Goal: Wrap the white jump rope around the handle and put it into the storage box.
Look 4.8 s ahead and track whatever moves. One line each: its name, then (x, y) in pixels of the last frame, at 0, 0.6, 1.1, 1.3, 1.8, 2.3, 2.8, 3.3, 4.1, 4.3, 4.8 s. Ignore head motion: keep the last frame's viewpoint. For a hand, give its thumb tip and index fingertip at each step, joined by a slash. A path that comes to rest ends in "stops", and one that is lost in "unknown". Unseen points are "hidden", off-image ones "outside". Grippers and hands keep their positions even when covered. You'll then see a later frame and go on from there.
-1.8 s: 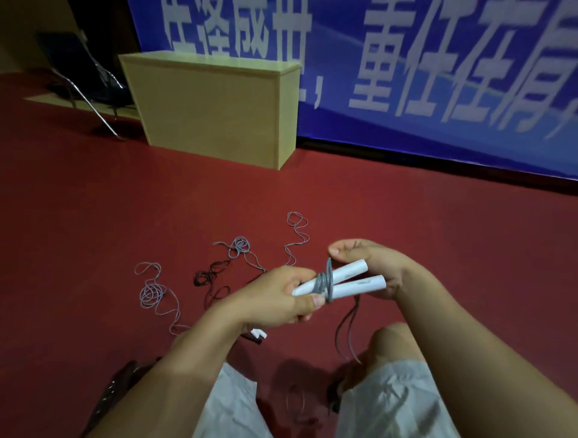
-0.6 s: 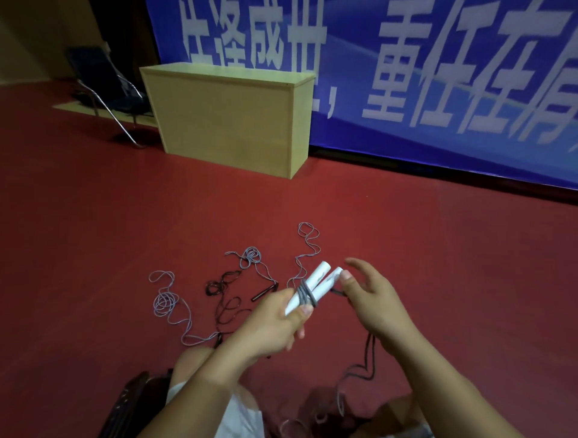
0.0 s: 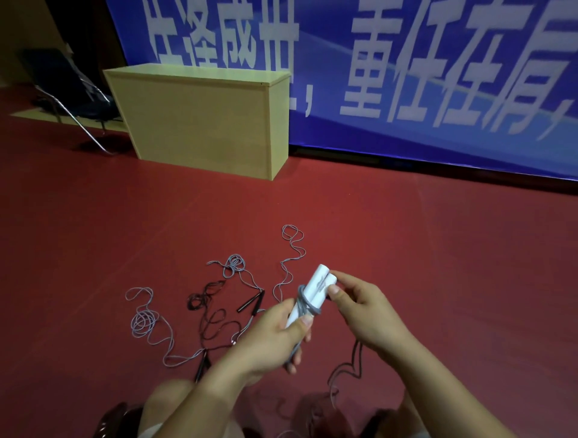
white-handled jump rope with gray cord: (308, 300) (294, 298) (281, 305) (297, 318) (341, 331) (320, 290) (290, 285) (306, 302) (336, 328) (343, 323) (313, 269)
left hand: (309, 315)/(312, 320) (296, 308)/(298, 314) (282, 317)/(279, 314) (295, 332)/(293, 325) (332, 347)/(325, 345) (317, 311)/(315, 316) (288, 297)/(290, 307) (302, 316)/(292, 318) (325, 344)/(316, 348) (332, 339)/(329, 344) (312, 293)/(317, 290)
right hand: (329, 285)/(316, 276) (322, 312)/(329, 326) (323, 319)/(351, 334) (322, 306)/(341, 324) (332, 257)/(339, 270) (329, 296)/(337, 308) (315, 314)/(339, 328) (310, 325)/(314, 329) (332, 294)/(337, 297) (332, 312)/(335, 302) (326, 290)/(326, 300)

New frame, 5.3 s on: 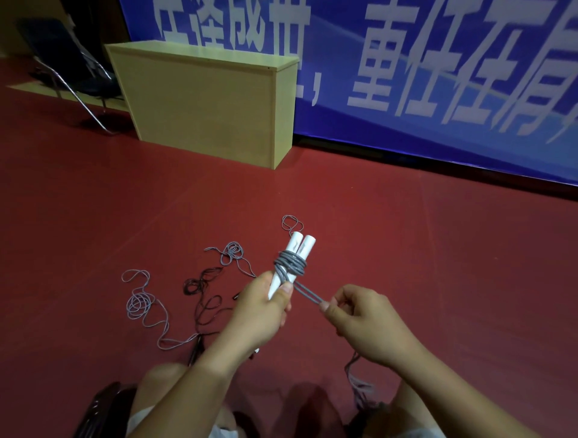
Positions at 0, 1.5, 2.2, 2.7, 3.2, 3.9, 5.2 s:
white-handled jump rope with gray cord: (290, 265) (335, 309) (292, 272) (313, 309) (332, 322) (324, 272) (293, 276)
left hand: (286, 282)/(287, 295) (318, 329)/(310, 334) (282, 290)/(288, 298) (297, 322)/(293, 328) (312, 338)/(303, 340) (318, 299)/(323, 300) (284, 291)/(277, 287)
right hand: (321, 302)/(335, 313) (347, 303)/(351, 295) (346, 295)/(349, 296) (332, 296)/(339, 297) (336, 301)/(342, 284) (318, 285)/(313, 289) (318, 317)/(329, 326)

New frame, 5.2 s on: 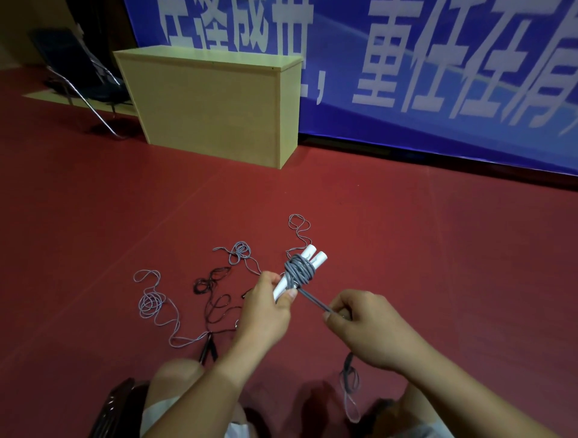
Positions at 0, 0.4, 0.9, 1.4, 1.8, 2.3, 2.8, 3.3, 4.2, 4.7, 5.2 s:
white-handled jump rope with gray cord: (299, 271) (299, 279) (337, 304) (363, 306) (335, 260) (290, 249) (313, 280) (338, 311) (325, 254) (305, 258) (302, 268)
left hand: (290, 286)/(284, 283) (291, 293)/(286, 299) (321, 319)/(304, 323) (339, 322)/(332, 327) (325, 280)/(324, 289) (286, 267)/(281, 280) (300, 293)/(292, 298) (317, 318)/(302, 316) (311, 272)/(307, 281) (292, 272)/(290, 279) (289, 283)/(285, 287)
right hand: (324, 310)/(336, 320) (327, 307)/(339, 315) (338, 264)/(341, 271) (345, 268)/(363, 277) (337, 280)/(339, 295) (325, 296)/(341, 306) (318, 303)/(337, 313) (324, 280)/(333, 282) (326, 291)/(329, 302) (324, 309)/(332, 315) (339, 300)/(341, 306)

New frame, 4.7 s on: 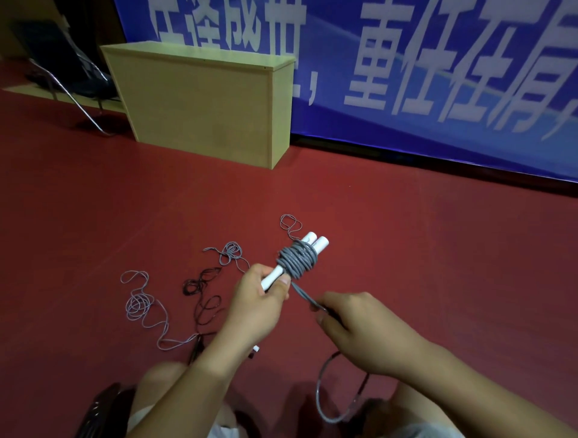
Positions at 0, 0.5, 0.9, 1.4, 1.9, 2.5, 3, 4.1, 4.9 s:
white-handled jump rope with gray cord: (297, 259) (294, 269) (325, 298) (365, 301) (340, 218) (301, 220) (312, 255) (354, 256) (323, 250)
left hand: (284, 274)/(282, 280) (281, 284)/(277, 288) (304, 299)/(293, 307) (332, 293)/(336, 296) (320, 234)/(326, 238) (281, 224)/(279, 236) (293, 255)/(286, 260) (329, 260)/(327, 266) (299, 244)/(291, 260)
right hand: (317, 311)/(325, 317) (331, 302)/(334, 307) (328, 276)/(324, 281) (356, 270)/(355, 271) (329, 253)/(338, 274) (325, 262)/(331, 270) (325, 244)/(333, 257) (346, 259)/(344, 262) (311, 287)/(331, 300)

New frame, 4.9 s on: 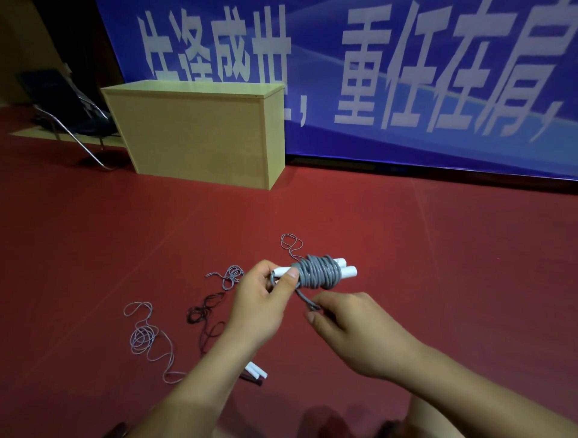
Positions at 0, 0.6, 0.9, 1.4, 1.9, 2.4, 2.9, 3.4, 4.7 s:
white-handled jump rope with gray cord: (317, 272) (321, 323) (305, 315) (302, 327) (302, 319) (307, 316) (301, 280) (309, 295) (304, 296)
left hand: (293, 268)/(286, 284) (303, 309)/(303, 303) (299, 285)/(300, 280) (305, 270)/(319, 275) (303, 268)/(315, 279) (305, 272)/(316, 281) (300, 269)/(306, 282) (308, 280)/(313, 292) (326, 295)/(310, 309)
right hand: (307, 310)/(328, 321) (311, 293)/(320, 306) (309, 279)/(311, 289) (301, 278)/(309, 276) (316, 270)/(300, 251) (316, 266)/(302, 263) (314, 272)/(314, 263) (313, 279)/(315, 276) (315, 262)/(326, 288)

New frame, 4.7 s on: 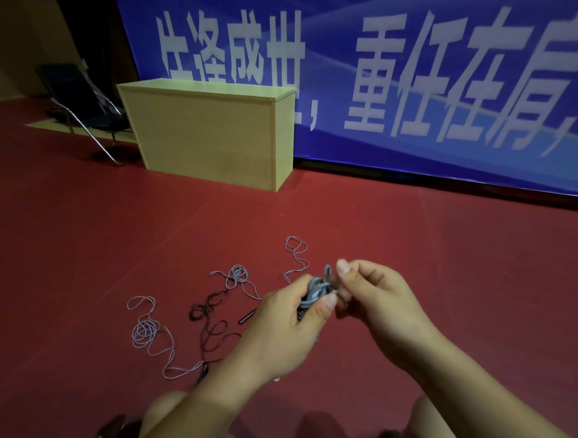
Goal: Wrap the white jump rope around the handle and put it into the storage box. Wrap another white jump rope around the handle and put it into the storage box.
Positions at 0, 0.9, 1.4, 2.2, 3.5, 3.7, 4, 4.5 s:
white-handled jump rope with gray cord: (314, 296) (171, 384) (110, 431) outside outside stops
white-handled jump rope with gray cord: (298, 261) (298, 261) (298, 261) (298, 261) (245, 358) (247, 353) (253, 332) (282, 310)
left hand: (337, 297)/(320, 309) (162, 320)/(179, 331) (104, 408)/(99, 414) outside (252, 356)/(255, 362) (253, 350)/(255, 363) (258, 335)/(259, 340) (287, 308)/(290, 309)
right hand: (328, 263)/(337, 289) (165, 316)/(156, 315) (115, 376)/(110, 379) (155, 428)/(149, 433) (254, 363)/(248, 364) (254, 360)/(249, 359) (260, 345)/(257, 348) (290, 278)/(285, 289)

